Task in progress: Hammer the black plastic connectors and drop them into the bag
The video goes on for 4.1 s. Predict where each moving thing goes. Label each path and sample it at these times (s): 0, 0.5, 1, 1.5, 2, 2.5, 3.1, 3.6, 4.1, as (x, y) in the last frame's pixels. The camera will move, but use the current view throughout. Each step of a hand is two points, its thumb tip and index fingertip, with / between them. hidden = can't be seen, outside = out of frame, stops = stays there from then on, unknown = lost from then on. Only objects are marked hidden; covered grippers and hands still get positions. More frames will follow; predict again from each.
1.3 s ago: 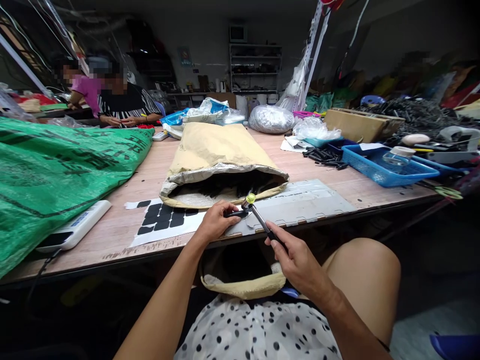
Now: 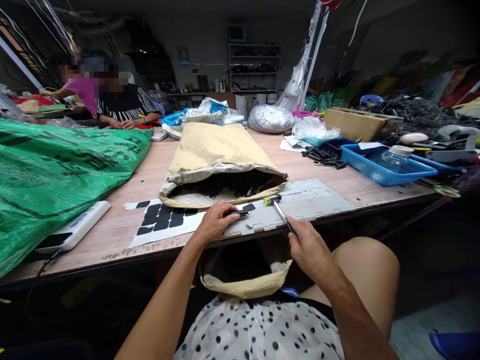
small hammer with yellow tip and black handle: (289, 226) (298, 237) stops
left hand: (238, 216)/(240, 213) (240, 218)/(243, 216) (239, 218)/(243, 219) (241, 219)/(244, 221) (240, 220)/(243, 219) (239, 222)/(240, 218) stops
right hand: (293, 233)/(284, 218) (249, 222)/(247, 216) (247, 221)/(246, 221) (245, 223)/(245, 221) (246, 223)/(245, 219) (249, 227)/(247, 218) (245, 226)/(243, 222) stops

